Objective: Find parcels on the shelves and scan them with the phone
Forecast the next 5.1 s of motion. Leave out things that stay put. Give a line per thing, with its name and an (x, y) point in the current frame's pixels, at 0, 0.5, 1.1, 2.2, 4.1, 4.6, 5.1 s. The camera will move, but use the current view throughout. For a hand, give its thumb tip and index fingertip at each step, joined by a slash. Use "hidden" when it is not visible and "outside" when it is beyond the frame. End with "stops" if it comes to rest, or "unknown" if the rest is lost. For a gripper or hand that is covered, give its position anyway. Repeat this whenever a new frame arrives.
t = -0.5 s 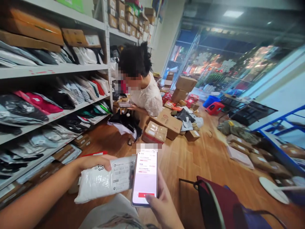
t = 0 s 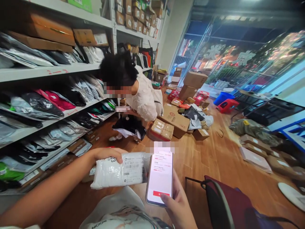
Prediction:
smartphone: (161, 177) (160, 179) (159, 178) (159, 177) outside outside outside
white plastic mailer with shipping label: (120, 170) (119, 174) (117, 175) (119, 173) outside outside hidden
left hand: (120, 163)/(130, 162) (119, 166)/(133, 165) (119, 166)/(135, 165) (119, 166)/(133, 165) outside unknown
right hand: (163, 192)/(165, 165) (162, 196)/(163, 165) (160, 196)/(161, 165) (161, 193)/(162, 165) outside outside outside

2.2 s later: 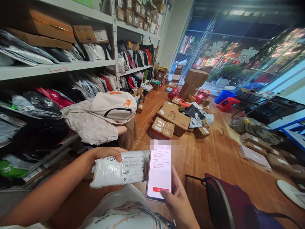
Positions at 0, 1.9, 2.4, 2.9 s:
smartphone: (160, 173) outside outside outside
white plastic mailer with shipping label: (121, 169) outside outside outside
left hand: (121, 163)/(134, 162) outside unknown
right hand: (162, 189)/(163, 162) outside outside outside

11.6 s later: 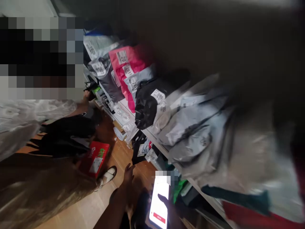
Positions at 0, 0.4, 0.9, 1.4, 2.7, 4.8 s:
smartphone: (160, 200) (148, 156) (154, 159) (155, 160) hidden hidden
black mailer labeled 3004: (139, 148) (139, 148) (139, 148) (142, 143) (140, 141) (135, 157)
left hand: (132, 163)/(131, 163) (140, 155)/(140, 154) (146, 156)/(149, 153) (142, 147)/(142, 143) (147, 151)/(146, 148) unknown
right hand: (157, 192)/(153, 189) (150, 153)/(146, 151) (155, 156)/(153, 151) (157, 159)/(155, 152) unknown

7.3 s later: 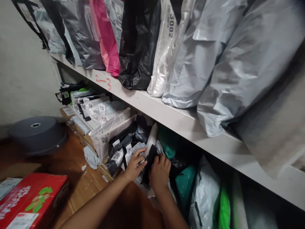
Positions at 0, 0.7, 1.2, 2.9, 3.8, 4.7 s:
black mailer labeled 3004: (118, 156) (118, 156) (118, 156) hidden (125, 142) (125, 142)
slim white padded mailer: (149, 148) (145, 154) (151, 145) (146, 152) stops
left hand: (146, 160)/(145, 165) (140, 164)/(142, 167) (143, 166)/(145, 172) unknown
right hand: (154, 166)/(155, 159) (158, 159)/(157, 155) (141, 178)/(143, 154) (145, 173)/(145, 160) (142, 171)/(143, 160) (149, 173)/(146, 160)

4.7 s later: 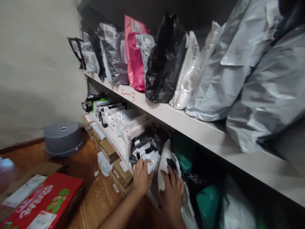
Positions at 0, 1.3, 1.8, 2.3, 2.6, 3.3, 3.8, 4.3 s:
small dark gray mailer labeled 3010: hidden hidden hidden (170, 160) (166, 159) (161, 165) (157, 169) (155, 168)
slim white padded mailer: (164, 164) (163, 169) (166, 170) (171, 174) (171, 173) (174, 169) (173, 167) (173, 166)
right hand: (165, 189)/(162, 172) (158, 187)/(160, 172) (160, 186)/(163, 172) (167, 182)/(169, 179) (167, 182)/(169, 181) (172, 182)/(173, 183) (168, 180)/(171, 182) (163, 182)/(171, 183)

